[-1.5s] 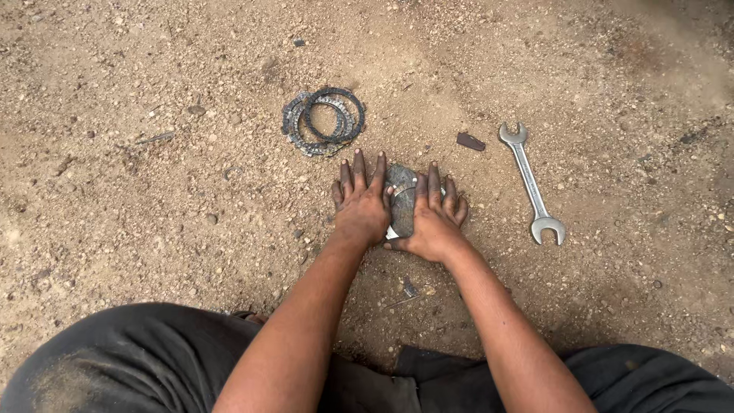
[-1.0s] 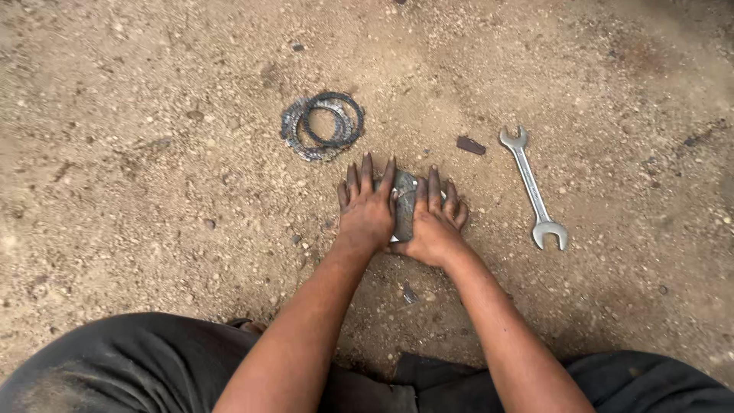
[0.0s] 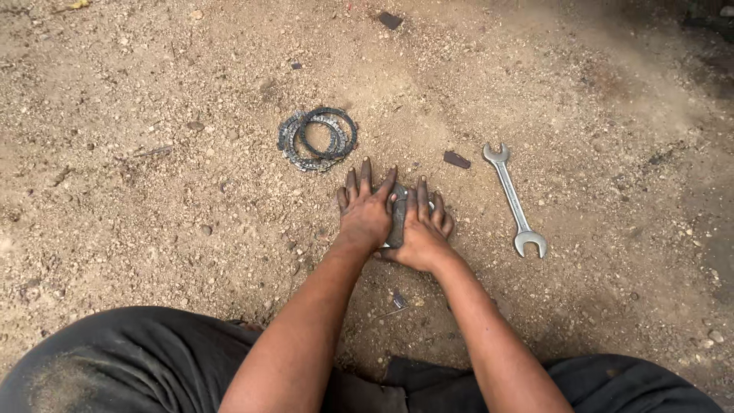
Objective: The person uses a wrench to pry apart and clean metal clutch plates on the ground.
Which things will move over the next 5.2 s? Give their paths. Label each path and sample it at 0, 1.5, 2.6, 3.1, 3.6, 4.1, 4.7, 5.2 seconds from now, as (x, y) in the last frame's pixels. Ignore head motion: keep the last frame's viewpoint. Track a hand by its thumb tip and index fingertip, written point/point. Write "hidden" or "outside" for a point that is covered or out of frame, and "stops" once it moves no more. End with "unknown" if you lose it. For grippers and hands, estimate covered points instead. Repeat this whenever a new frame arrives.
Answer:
left hand: (397, 191)/(396, 164) (390, 188)/(380, 161) (386, 199)/(381, 169) (377, 200)/(370, 169) (376, 205)/(372, 175) (376, 202)/(370, 175) (386, 202)/(382, 161) (389, 192)/(385, 164)
right hand: (372, 261)/(414, 187) (376, 249)/(410, 178) (378, 249)/(400, 176) (379, 248)/(396, 178) (374, 251)/(393, 180) (369, 250)/(393, 182) (373, 251)/(396, 183) (374, 246)/(397, 185)

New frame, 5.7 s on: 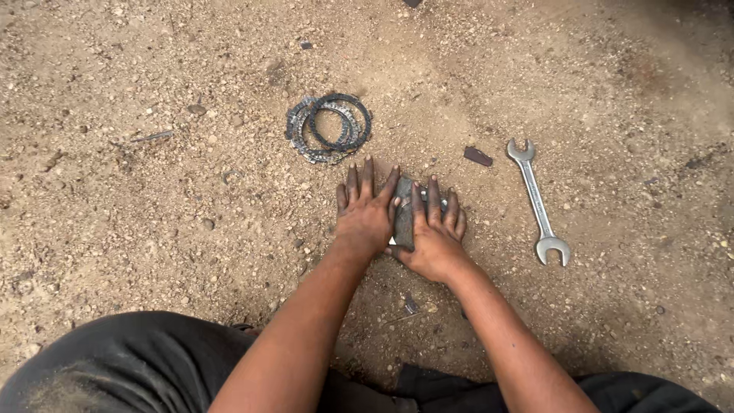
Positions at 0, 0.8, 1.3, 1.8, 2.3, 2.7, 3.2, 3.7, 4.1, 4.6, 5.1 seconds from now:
silver toothed clutch plate: (412, 223) (417, 216) (408, 224) (415, 234) (415, 234) (415, 234) (415, 234) (423, 231) (422, 231) (416, 173) (413, 221)
folded piece of sandpaper: hidden hidden (338, 170) (405, 187) (433, 185) (435, 174) (439, 187) (503, 174) (504, 172) (570, 199) (551, 255)
left hand: (397, 202)/(397, 169) (410, 199)/(412, 167) (346, 176)/(348, 183) (401, 182)/(402, 176) (430, 175)/(441, 164) (418, 164)/(426, 164) (431, 178)/(434, 182) (420, 208)/(419, 193) (420, 206)/(411, 186) (398, 189)/(395, 190) (412, 246)/(410, 248)
right hand: (387, 255)/(416, 184) (390, 253)/(418, 185) (389, 253)/(420, 182) (419, 202)/(432, 165) (429, 192)/(429, 185) (441, 191)/(450, 182) (449, 187)/(437, 191) (498, 181)/(500, 187) (497, 179)/(500, 185) (557, 211)/(560, 221) (546, 249)/(542, 255)

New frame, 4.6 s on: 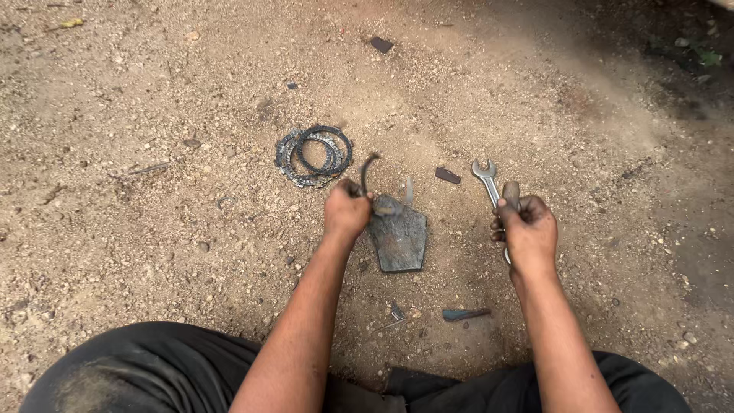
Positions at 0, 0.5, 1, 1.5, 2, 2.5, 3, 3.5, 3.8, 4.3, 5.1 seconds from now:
silver toothed clutch plate: (384, 184) (385, 225) (407, 222) stops
folded piece of sandpaper: (510, 195) (500, 242) (466, 238) (452, 233) (427, 238) (428, 236) (424, 227) (421, 247) (424, 245) (430, 227) (424, 227)
left hand: (370, 198)/(367, 199) (385, 247)/(384, 250) (413, 239)/(394, 218) (402, 268)/(423, 207) (406, 270)/(422, 206) (405, 265)/(419, 207) (409, 263)/(419, 205) (401, 257)/(420, 202) (402, 259)/(422, 203) (415, 260)/(417, 204) (410, 266)/(426, 208)
right hand: (502, 206)/(505, 213) (496, 237)/(493, 244) (467, 253)/(464, 236) (453, 237)/(446, 219) (441, 266)/(421, 234) (445, 270)/(427, 232) (446, 250)/(422, 226) (437, 276)/(416, 238) (439, 278)/(423, 236) (441, 250)/(429, 221) (444, 244)/(420, 226)

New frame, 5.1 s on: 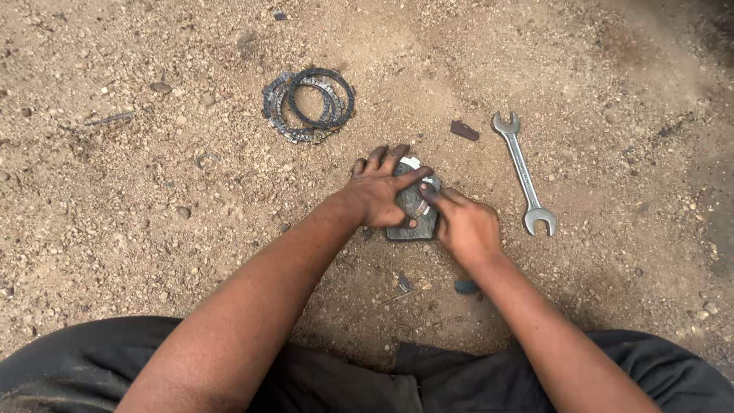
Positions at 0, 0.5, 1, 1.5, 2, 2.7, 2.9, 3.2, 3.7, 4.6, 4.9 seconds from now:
folded piece of sandpaper: (430, 193) (423, 217) (429, 216) (428, 213) (424, 222) (424, 213) (432, 200) (422, 211) (422, 216) (440, 189) (437, 188)
right hand: (452, 211)/(426, 191) (454, 236)/(418, 213) (457, 230)/(418, 208) (453, 228)/(421, 204) (433, 244)/(415, 218) (442, 225)/(414, 206) (450, 219)/(428, 201) (440, 228)/(415, 207) (439, 235)/(415, 217) (444, 192)/(433, 186) (432, 208)/(431, 196)

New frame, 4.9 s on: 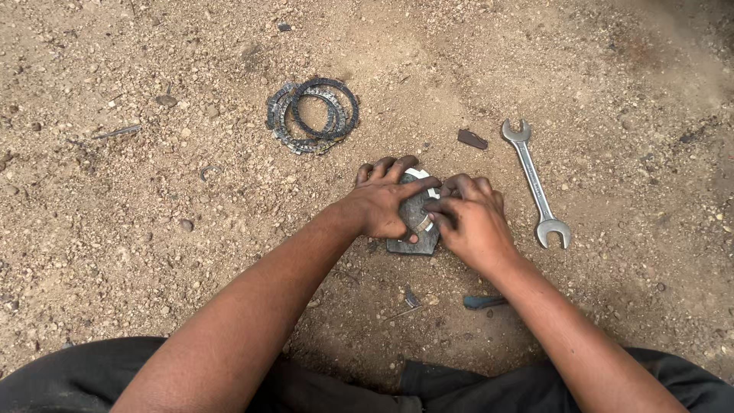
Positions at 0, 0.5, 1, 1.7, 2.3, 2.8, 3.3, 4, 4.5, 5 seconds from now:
folded piece of sandpaper: (439, 203) (436, 208) (433, 218) (429, 216) (422, 236) (433, 223) (434, 220) (440, 208) (436, 211) (443, 206)
left hand: (413, 252)/(438, 184) (412, 253)/(438, 186) (412, 253)/(437, 185) (413, 253)/(437, 188) (402, 262)/(436, 191) (395, 264)/(439, 194) (393, 266)/(438, 195) (398, 257)/(441, 186) (399, 256)/(440, 183) (394, 262)/(441, 191)
right hand: (435, 224)/(434, 211) (456, 225)/(434, 208) (443, 246)/(421, 231) (443, 243)/(424, 225) (431, 251)/(414, 249) (447, 237)/(426, 231) (451, 246)/(434, 225) (455, 223)/(434, 212) (444, 218)/(424, 217) (453, 221)/(430, 213)

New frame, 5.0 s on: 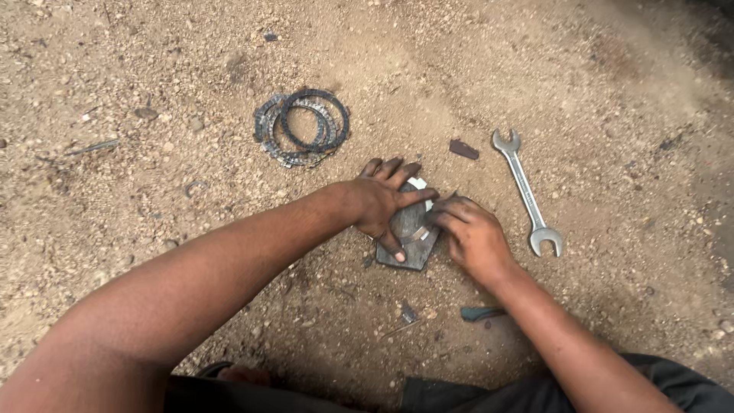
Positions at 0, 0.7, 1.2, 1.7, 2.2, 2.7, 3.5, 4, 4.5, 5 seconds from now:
folded piece of sandpaper: (440, 209) (433, 224) (437, 212) (436, 213) (434, 219) (428, 233) (429, 220) (422, 232) stops
left hand: (394, 266)/(437, 193) (394, 262)/(437, 190) (393, 266)/(436, 194) (392, 266)/(436, 194) (393, 266)/(436, 195) (399, 265)/(439, 189) (414, 235)/(443, 174) (422, 222)/(443, 193) (418, 210)/(437, 190) (421, 207)/(433, 191)
right hand: (450, 224)/(428, 216) (442, 234)/(416, 231) (449, 229)/(423, 220) (444, 230)/(428, 221) (445, 242)/(434, 225) (437, 255)/(420, 243) (440, 233)/(426, 222) (435, 248)/(413, 237) (446, 249)/(422, 238) (438, 246)/(412, 239)

